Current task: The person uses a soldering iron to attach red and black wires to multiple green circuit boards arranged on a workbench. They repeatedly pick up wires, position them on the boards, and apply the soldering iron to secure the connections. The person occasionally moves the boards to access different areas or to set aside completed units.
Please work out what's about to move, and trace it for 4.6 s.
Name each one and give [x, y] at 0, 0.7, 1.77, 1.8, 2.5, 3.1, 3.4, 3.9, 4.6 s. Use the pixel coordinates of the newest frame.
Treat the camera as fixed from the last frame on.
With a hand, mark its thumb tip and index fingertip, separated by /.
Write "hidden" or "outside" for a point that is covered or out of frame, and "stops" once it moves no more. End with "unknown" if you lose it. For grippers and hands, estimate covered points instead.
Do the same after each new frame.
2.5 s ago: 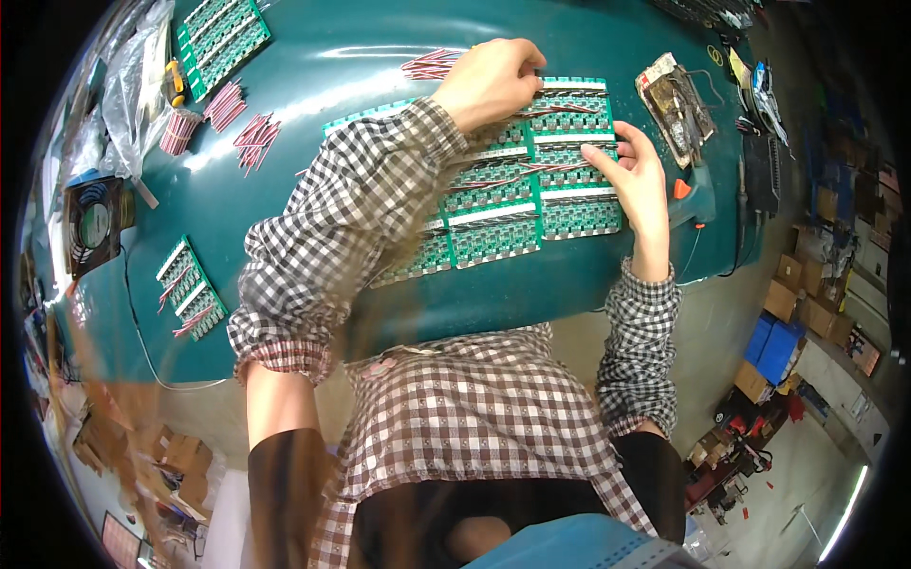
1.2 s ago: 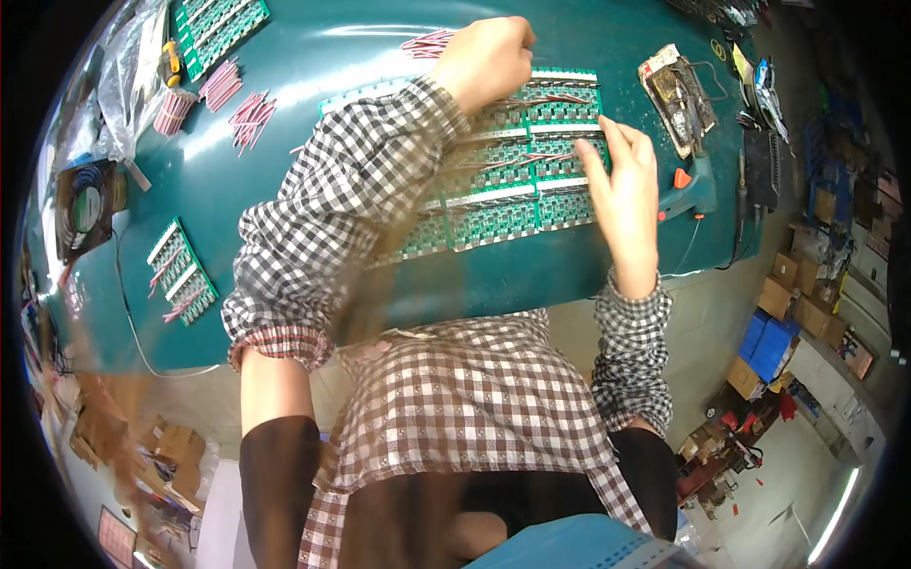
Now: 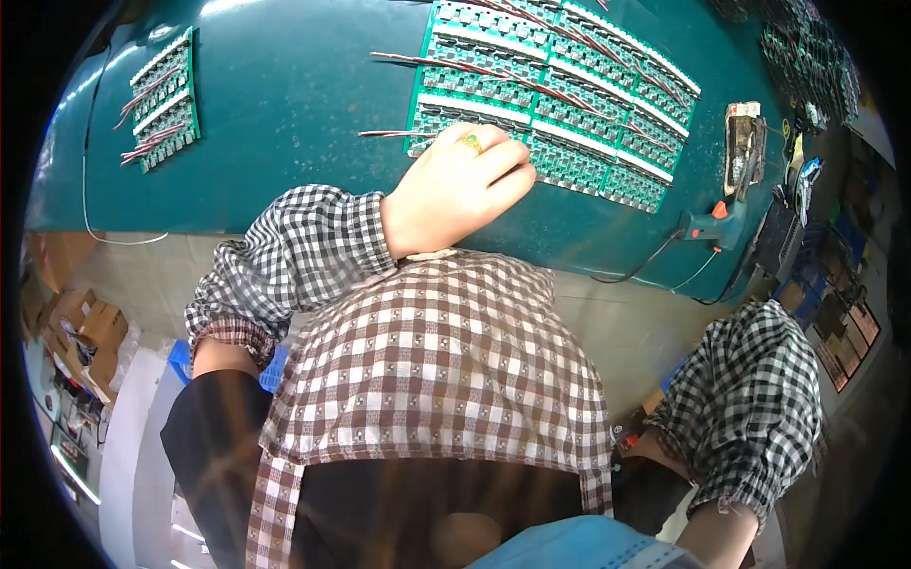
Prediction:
green soldering gun: [720, 226] [720, 226] [715, 238] [715, 240] [757, 298] [644, 329] [628, 319] [666, 331] [727, 296]
left hand: [507, 192]/[529, 171] [516, 201]/[535, 175] [415, 195]/[428, 180] [407, 188]/[418, 173] [496, 207]/[513, 197] [599, 202]/[608, 180] [565, 176]/[577, 175] [549, 169]/[564, 148] [454, 194]/[462, 172]
right hand: [779, 345]/[810, 326] [791, 247]/[814, 238] [717, 218]/[698, 244] [716, 217]/[698, 244] [750, 280]/[753, 276] [636, 336]/[625, 297] [620, 328]/[604, 287] [657, 328]/[652, 295] [724, 299]/[747, 284]

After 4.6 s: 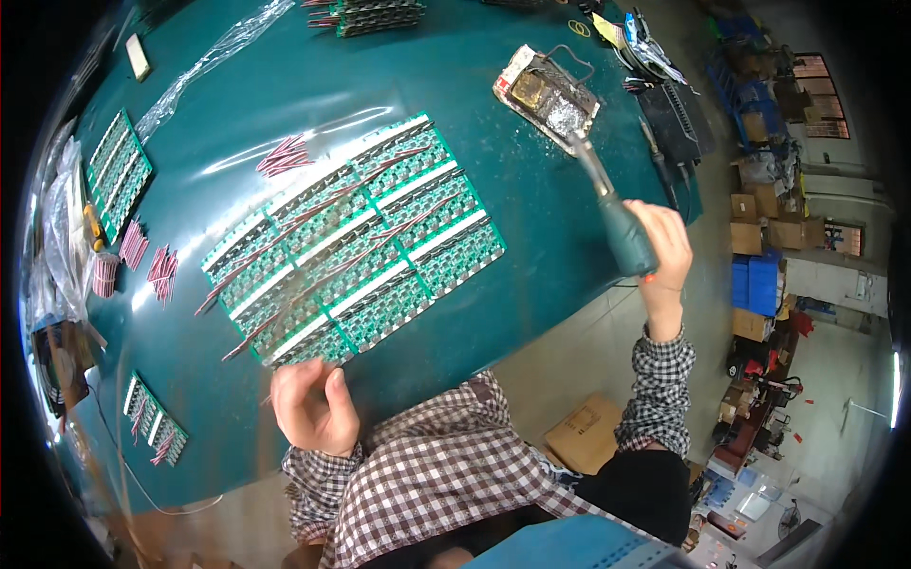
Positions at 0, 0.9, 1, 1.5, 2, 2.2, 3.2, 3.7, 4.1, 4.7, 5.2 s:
green soldering gun: [623, 230] [668, 184] [662, 181] [638, 196] [675, 193] [670, 183] [671, 183] [705, 254] [698, 243] [653, 269] [588, 291]
left hand: [330, 371]/[314, 361] [330, 366]/[315, 353] [329, 365]/[314, 352] [333, 367]/[310, 358] [331, 372]/[314, 359] [334, 371]/[316, 359] [333, 372]/[315, 357] [335, 374]/[317, 360] [339, 372]/[323, 362] [328, 360]/[308, 355] [316, 359]/[300, 346]
right hand: [629, 232]/[631, 201] [654, 183]/[640, 177] [651, 182]/[637, 178] [614, 206]/[629, 199] [656, 193]/[645, 190] [646, 184]/[640, 182] [646, 183]/[645, 175] [692, 253]/[675, 243] [652, 214]/[656, 200] [646, 278]/[616, 268] [593, 299]/[555, 308]

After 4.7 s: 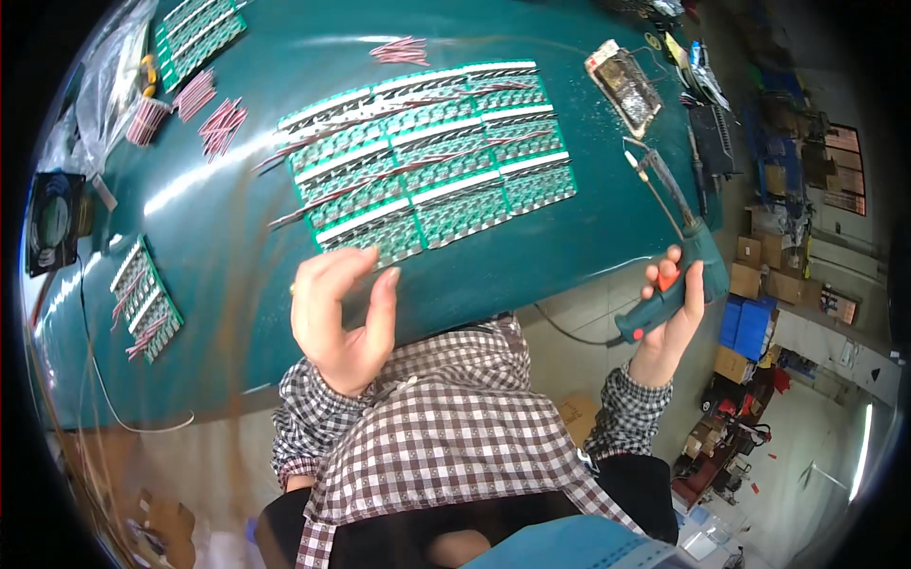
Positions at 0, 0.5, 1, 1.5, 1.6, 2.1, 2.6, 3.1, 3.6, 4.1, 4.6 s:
green soldering gun: [702, 260] [641, 265] [584, 306] [570, 307] [569, 306] [568, 300] [569, 294] [563, 308] stops
red, black and white wire: hidden [361, 259] [373, 254] [372, 255] [373, 254] [378, 256] [381, 256] [381, 255] [381, 254] [382, 254] hidden
left hand: [380, 269]/[368, 251] [357, 272]/[347, 248] [364, 263]/[361, 253] [364, 261]/[361, 255] [365, 261]/[361, 255] [373, 258]/[365, 252] stops
right hand: [700, 263]/[674, 249] [655, 270]/[618, 272] [558, 329]/[550, 297] [544, 330]/[537, 298] [543, 329]/[536, 303] [542, 324]/[535, 301] [544, 320]/[535, 300] [527, 334]/[531, 308] stops

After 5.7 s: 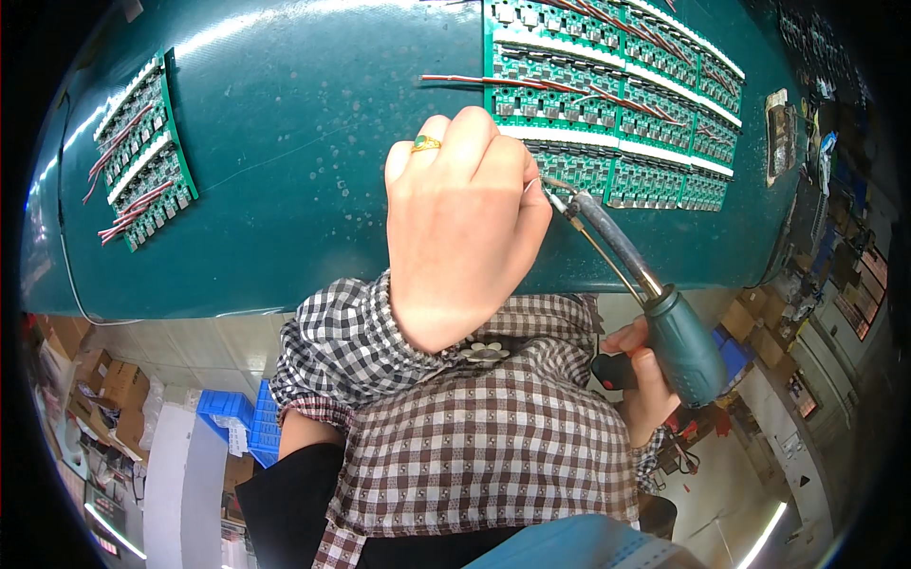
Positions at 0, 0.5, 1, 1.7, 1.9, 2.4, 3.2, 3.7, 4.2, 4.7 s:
green soldering gun: [680, 340] [688, 346] [699, 332] [710, 310] [711, 308] [717, 308] [762, 271] [779, 266] [781, 199] [782, 258]
red, black and white wire: [530, 185] [529, 184] [513, 189] [483, 188] [480, 187] [451, 168] stops
left hand: [521, 182]/[518, 177] [521, 183]/[518, 179] [509, 187]/[515, 179] [478, 235]/[526, 191] [470, 227]/[527, 188] [466, 240]/[519, 199] [401, 5]/outside outside outside outside
right hand: [639, 354]/[641, 316] [648, 359]/[643, 330] [668, 348]/[657, 313] [687, 325]/[673, 288] [694, 318]/[677, 282] [703, 315]/[684, 276] [755, 275]/[734, 248] [773, 264]/[752, 239] [772, 228]/[748, 217] [777, 254]/[756, 233]

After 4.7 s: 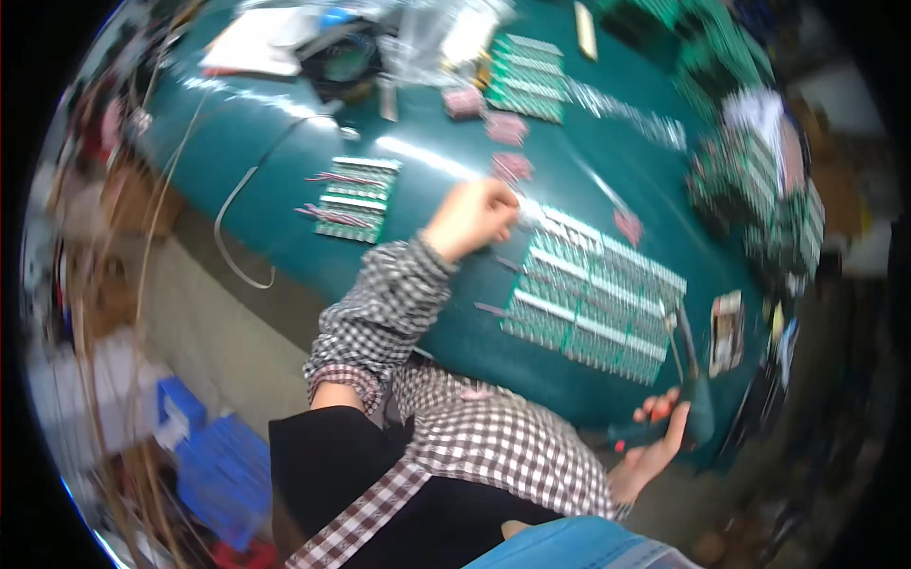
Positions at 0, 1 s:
green soldering gun: [693, 408] [648, 447]
short red and white wire: [510, 211] [522, 319]
left hand: [516, 216]/[516, 211] [520, 317]/[520, 313]
right hand: [687, 404]/[674, 394] [639, 450]/[626, 433]

